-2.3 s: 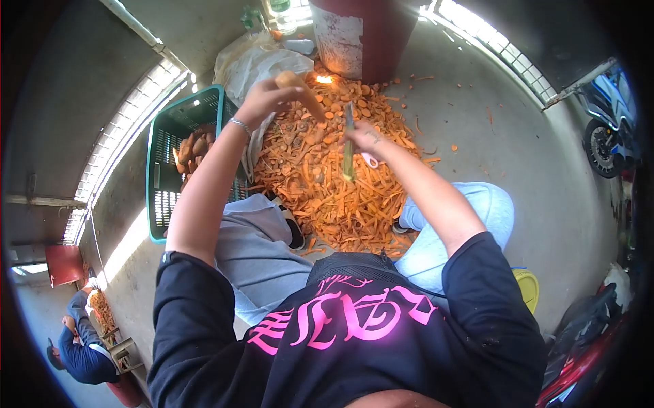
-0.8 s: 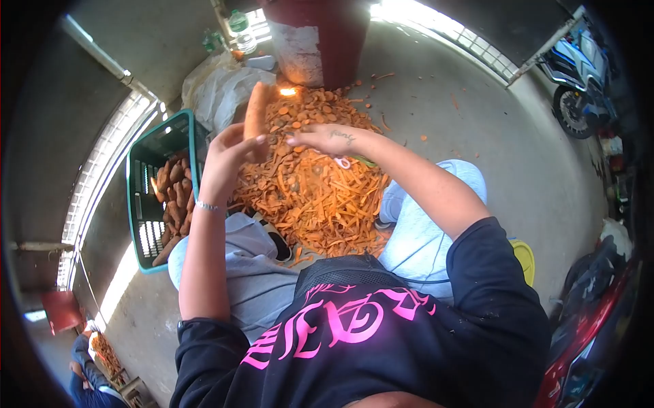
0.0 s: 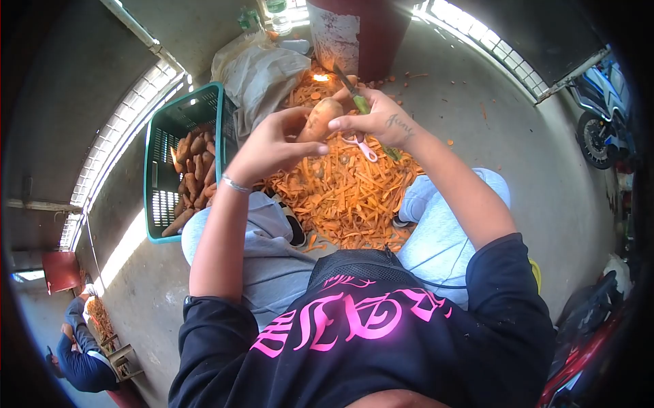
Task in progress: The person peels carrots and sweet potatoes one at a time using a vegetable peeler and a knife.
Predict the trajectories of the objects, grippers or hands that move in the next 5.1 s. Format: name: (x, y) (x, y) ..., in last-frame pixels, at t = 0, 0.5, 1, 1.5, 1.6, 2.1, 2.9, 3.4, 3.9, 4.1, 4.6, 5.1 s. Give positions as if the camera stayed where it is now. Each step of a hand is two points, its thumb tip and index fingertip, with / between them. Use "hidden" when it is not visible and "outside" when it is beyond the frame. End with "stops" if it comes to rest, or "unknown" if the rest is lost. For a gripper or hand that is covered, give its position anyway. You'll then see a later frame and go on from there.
long carrot: (319, 121) (320, 125) (315, 119) (304, 119) (308, 122) (312, 127) (303, 117) (280, 178) (324, 143) (306, 130) (311, 137) (318, 150)
green-handled knife: (360, 102) (353, 110) (343, 118) (350, 108) (349, 109) (344, 111) (328, 118) (343, 153) stops
pink vegetable peeler: (361, 146) (361, 146) (361, 146) (361, 146) hidden hidden hidden (359, 145) (369, 128) (368, 105) (330, 130) (348, 113)
left hand: (325, 150)/(316, 118) (324, 149)/(319, 117) (320, 142)/(310, 124) (310, 137)/(310, 109) (314, 143)/(316, 113) (322, 146)/(321, 118) (312, 128)/(306, 113) (281, 180)/(263, 168) (314, 148)/(324, 156) (308, 117)/(316, 133) (304, 119)/(323, 131) (313, 129)/(329, 143)
right hand: (332, 125)/(333, 107) (323, 148)/(342, 101) (316, 132)/(349, 124) (324, 130)/(344, 117) (322, 139)/(344, 111) (315, 135)/(347, 115) (304, 121)/(327, 135) (356, 147)/(366, 149) (372, 135)/(375, 125) (373, 110)/(382, 99) (323, 111)/(346, 111) (338, 98)/(361, 96)

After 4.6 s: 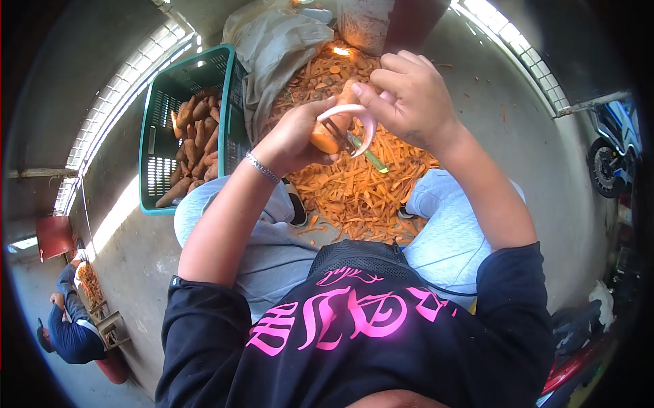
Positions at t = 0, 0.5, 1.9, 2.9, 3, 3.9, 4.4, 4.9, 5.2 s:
long carrot: (335, 119) (342, 136) (341, 126) (345, 130) (344, 135) (342, 132) (339, 152) (339, 143) (342, 141)
pink vegetable peeler: (360, 116) (380, 98) (376, 112) (388, 102) (370, 127) (398, 84) (368, 126) (379, 118) (356, 149)
left hand: (330, 98)/(349, 114) (339, 112)/(355, 130) (331, 95)/(360, 112) (335, 102)/(365, 120) (338, 101)/(366, 115) (336, 98)/(367, 125) (341, 118)/(363, 125) (337, 105)/(363, 122) (336, 109)/(363, 123)
right hand: (359, 95)/(385, 98) (375, 81)/(400, 83) (374, 85)/(408, 88) (385, 75)/(420, 79) (367, 102)/(404, 101) (393, 56)/(426, 70) (363, 100)/(399, 101) (376, 91)/(410, 94) (353, 121)/(392, 117)

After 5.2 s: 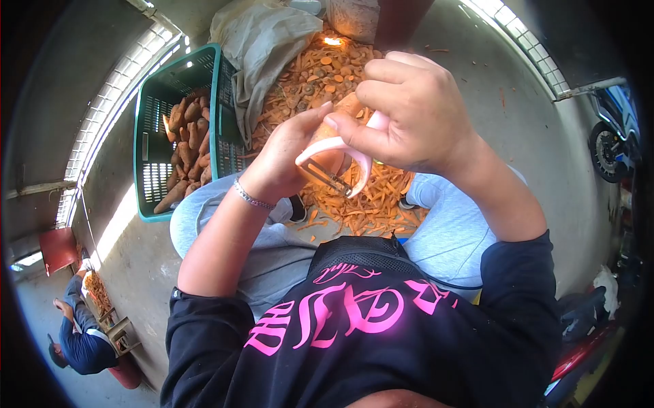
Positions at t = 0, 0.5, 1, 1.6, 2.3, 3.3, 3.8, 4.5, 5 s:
pink vegetable peeler: (344, 151) (409, 49) (347, 154) (389, 84) (415, 46) (413, 49) (340, 159) (396, 89) (355, 143)
left hand: (323, 106)/(353, 120) (329, 108)/(359, 139) (328, 108)/(354, 126) (316, 96)/(352, 122) (316, 109)/(355, 136) (331, 115)/(362, 141) (329, 104)/(359, 122) (318, 105)/(351, 123) (329, 107)/(354, 130)
right hand: (338, 123)/(382, 114) (405, 27)/(437, 45) (342, 125)/(386, 115) (386, 54)/(410, 66) (413, 25)/(434, 40) (410, 30)/(435, 41) (336, 129)/(371, 120) (386, 63)/(427, 72) (346, 118)/(391, 112)

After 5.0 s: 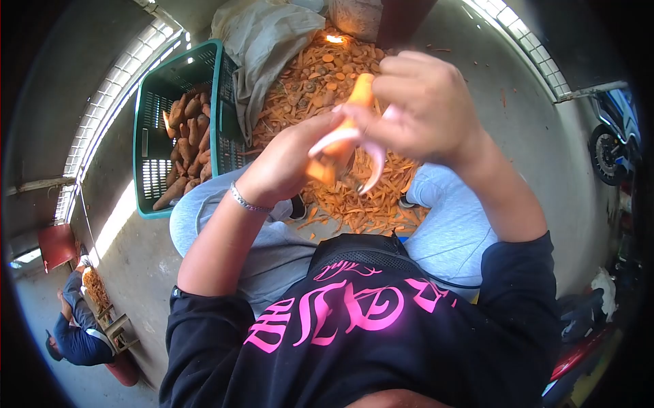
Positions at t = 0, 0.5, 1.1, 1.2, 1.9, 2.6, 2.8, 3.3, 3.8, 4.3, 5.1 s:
long carrot: (342, 131) (338, 136) (318, 125) (317, 125) (330, 138) hidden hidden hidden hidden hidden hidden
pink vegetable peeler: (360, 142) (428, 36) (415, 57) (414, 59) (368, 52) outside (328, 17) hidden (291, 163) outside (389, 136)
left hand: (333, 105)/(357, 128) (333, 108)/(366, 132) (311, 80)/(342, 111) (310, 77)/(338, 110) (331, 96)/(350, 111) (295, 71)/(302, 74) (317, 90)/(316, 89) (341, 109)/(325, 108) (353, 131)/(337, 105) (346, 137)/(329, 105) (189, 179)/(176, 172)
right hand: (351, 116)/(396, 111) (430, 16)/(444, 47) (413, 28)/(437, 61) (412, 29)/(435, 63) (353, 90)/(350, 93) outside (340, 45)/(324, 61) (336, 209)/(315, 157) (367, 171)/(358, 149) (306, 326)/(254, 321) (405, 145)/(408, 137)

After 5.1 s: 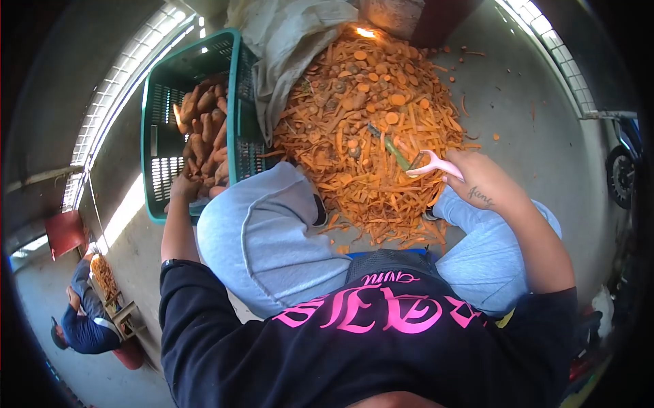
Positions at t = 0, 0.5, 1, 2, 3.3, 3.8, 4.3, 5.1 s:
pink vegetable peeler: (433, 165) (429, 169) (428, 172) (432, 171) (425, 169) (427, 169) (433, 172) (429, 143)
small unpeeled carrot: hidden hidden hidden hidden hidden hidden (210, 75) (307, 74)
thick stubby carrot: hidden hidden hidden hidden hidden hidden (186, 74) (274, 68)
left hand: (203, 181)/(189, 172) (207, 177)/(184, 168) (210, 191)/(188, 179) (277, 71)/(251, 52) (234, 153)/(219, 147) (234, 155)/(224, 147) (196, 84)/(189, 58) (281, 26)/(292, 44)
right hand: (449, 179)/(453, 169) (442, 182)/(448, 174) (442, 185)/(446, 176) (446, 186)/(452, 176) (440, 186)/(446, 174) (441, 185)/(448, 175) (444, 187)/(451, 177) (464, 401)/(431, 358)

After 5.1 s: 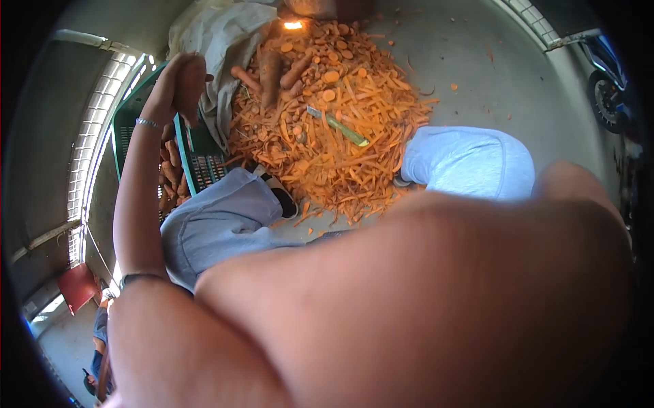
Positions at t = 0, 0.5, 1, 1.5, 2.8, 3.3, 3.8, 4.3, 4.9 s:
green-handled knife: (338, 126) (338, 126) (331, 119) (331, 87) (288, 89) (291, 100) (332, 111) (295, 70) (269, 108)
pink vegetable peeler: (328, 98) (306, 76) (306, 117) (306, 117) (306, 117) (306, 117) (306, 117) (306, 117) hidden
thick stubby carrot: (190, 87) (177, 126) (235, 114) (214, 86) (254, 96) (254, 115) (237, 110) (236, 100) (251, 110)
left hand: (184, 51)/(201, 62) (137, 89)/(175, 86) (209, 94)/(234, 88) (152, 87)/(185, 63) (264, 128)/(233, 114) (258, 140)/(235, 131) (240, 143)/(217, 124) (237, 127)/(206, 101) (250, 138)/(226, 113)
right hand: (293, 370)/(269, 305) (314, 99)/(339, 89) (345, 134)/(342, 125) (339, 98)/(342, 107) (288, 105)/(307, 104) (291, 109)/(308, 110) (308, 96)/(315, 115) (287, 74)/(305, 89) (266, 121)/(291, 122)

